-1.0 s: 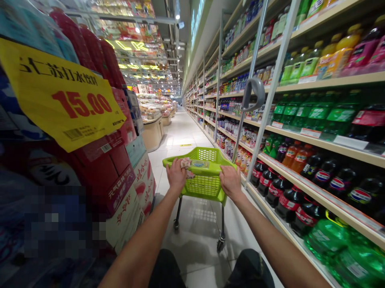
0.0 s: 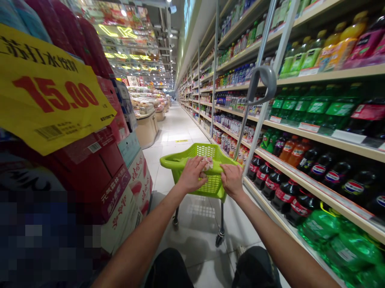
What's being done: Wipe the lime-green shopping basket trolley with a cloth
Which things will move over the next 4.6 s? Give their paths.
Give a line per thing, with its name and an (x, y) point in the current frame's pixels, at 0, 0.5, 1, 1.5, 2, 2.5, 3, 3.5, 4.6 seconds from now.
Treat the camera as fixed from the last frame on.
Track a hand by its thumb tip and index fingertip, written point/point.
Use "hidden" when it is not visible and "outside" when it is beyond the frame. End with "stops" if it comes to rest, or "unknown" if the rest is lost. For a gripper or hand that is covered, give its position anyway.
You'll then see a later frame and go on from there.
small pale patterned cloth: (208, 163) (217, 164) (219, 163) (212, 162) (208, 160) (203, 159) (211, 158) (203, 160) (218, 164)
left hand: (205, 177)/(208, 163) (211, 166)/(213, 163) (216, 166)/(219, 161) (205, 166)/(210, 160) (200, 164)/(205, 159) (198, 162)/(204, 157) (212, 165)/(212, 155) (194, 174)/(192, 158) (193, 167)/(191, 159)
right hand: (223, 173)/(220, 166) (223, 174)/(220, 165) (226, 174)/(226, 160) (228, 174)/(227, 160) (230, 173)/(230, 159) (229, 174)/(230, 160) (227, 171)/(229, 156) (208, 167)/(203, 160) (221, 172)/(216, 165)

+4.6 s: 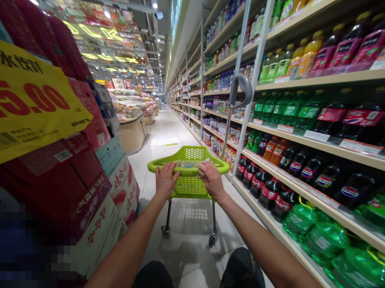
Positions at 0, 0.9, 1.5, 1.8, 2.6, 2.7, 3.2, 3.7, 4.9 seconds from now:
lime-green shopping trolley: (189, 172) (194, 173) (195, 173) (194, 173) (193, 173) (193, 174) (195, 174) (193, 176) (193, 184)
small pale patterned cloth: (203, 166) (202, 165) (216, 164) (199, 164) (192, 165) (208, 162) (210, 164) (210, 166) (218, 187)
left hand: (178, 171)/(176, 163) (184, 175)/(182, 165) (178, 176)/(178, 168) (181, 176)/(180, 167) (182, 178)/(181, 170) (181, 178)/(180, 170) (184, 177)/(181, 172) (193, 183)/(190, 171) (197, 195)/(199, 180)
right hand: (206, 175)/(200, 168) (206, 174)/(200, 168) (212, 168)/(208, 160) (206, 173)/(199, 166) (199, 174)/(190, 167) (209, 168)/(203, 159) (213, 168)/(208, 159) (214, 174)/(208, 165) (220, 203)/(212, 197)

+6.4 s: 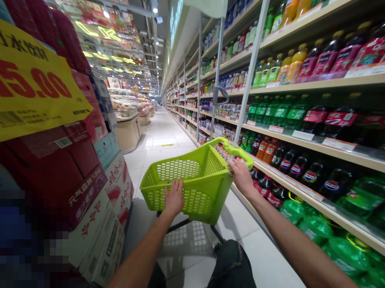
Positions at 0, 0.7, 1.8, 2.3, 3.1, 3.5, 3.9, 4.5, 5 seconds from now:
small pale patterned cloth: (232, 163) (213, 177) (161, 182) (156, 183) (157, 183) (162, 184) (169, 185) (162, 185) (166, 186)
left hand: (181, 198)/(182, 181) (214, 180)/(212, 172) (162, 184)/(164, 179) (152, 188)/(156, 180) (156, 190)/(161, 180) (161, 189)/(166, 180) (165, 188)/(170, 180) (155, 189)/(161, 180) (159, 192)/(164, 183)
right hand: (229, 170)/(223, 164) (220, 181)/(216, 167) (219, 179)/(216, 172) (222, 179)/(218, 174) (226, 178)/(222, 173) stops

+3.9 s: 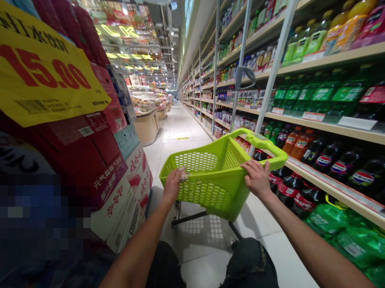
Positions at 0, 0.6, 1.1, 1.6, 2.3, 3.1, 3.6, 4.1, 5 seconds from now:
lime-green shopping trolley: (211, 176) (211, 175) (212, 175) (211, 175) (210, 174) (211, 173) (212, 172) (212, 174) (205, 171)
small pale patterned cloth: (183, 175) (176, 175) (180, 176) (179, 176) (180, 175) (175, 171) (193, 171) (196, 174) (263, 151)
left hand: (179, 178)/(184, 171) (169, 178)/(175, 170) (173, 182)/(178, 173) (174, 179)/(179, 172) (183, 180)/(182, 172) (173, 174)/(176, 168) (191, 175)/(192, 169) (189, 177)/(194, 169) (185, 180)/(184, 169)
right hand: (247, 173)/(241, 166) (247, 172)/(240, 165) (246, 173)/(242, 165) (247, 173)/(241, 165) (244, 173)/(240, 165) (244, 172)/(241, 164) (244, 171)/(243, 164) (244, 172)/(242, 164) (262, 147)/(265, 144)

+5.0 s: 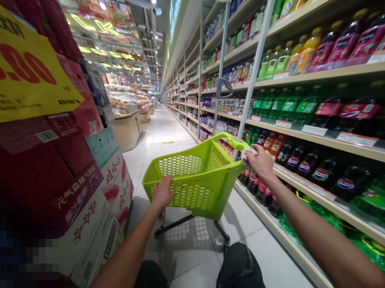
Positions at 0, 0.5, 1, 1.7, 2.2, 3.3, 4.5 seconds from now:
lime-green shopping trolley: (194, 178) (194, 176) (195, 176) (197, 176) (198, 176) (199, 176) (198, 171)
small pale patterned cloth: (247, 155) (231, 161) (230, 159) (210, 173) (185, 182) (180, 203) (205, 193)
left hand: (172, 188)/(172, 176) (177, 193)/(177, 179) (176, 196)/(178, 180) (177, 197)/(178, 180) (159, 203)/(159, 185) (153, 202)/(159, 186) (183, 196)/(185, 178)
right hand: (247, 152)/(249, 149) (237, 163)/(232, 159) (230, 163)/(226, 158) (218, 173)/(210, 168) (190, 182)/(185, 176) (179, 206)/(172, 202) (208, 195)/(200, 191)

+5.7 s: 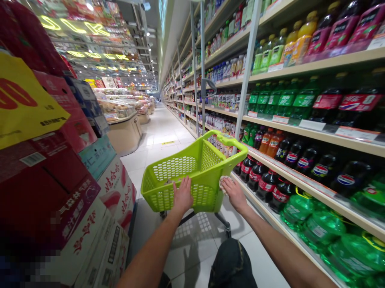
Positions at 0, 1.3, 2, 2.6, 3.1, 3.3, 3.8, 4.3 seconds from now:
lime-green shopping trolley: (189, 174) (189, 175) (190, 175) (192, 174) (193, 174) (194, 173) (197, 171) (197, 170)
small pale patterned cloth: (223, 183) (209, 171) (211, 168) (195, 178) (193, 176) (178, 187) (189, 183) (199, 196)
left hand: (189, 196)/(191, 179) (172, 203)/(171, 184) unknown
right hand: (230, 185)/(222, 178) (215, 170)/(207, 166) (216, 169)/(210, 162) (202, 180)/(194, 173) (197, 180)/(190, 174) (184, 188)/(176, 182) (194, 185)/(187, 179) (204, 199)/(194, 190)

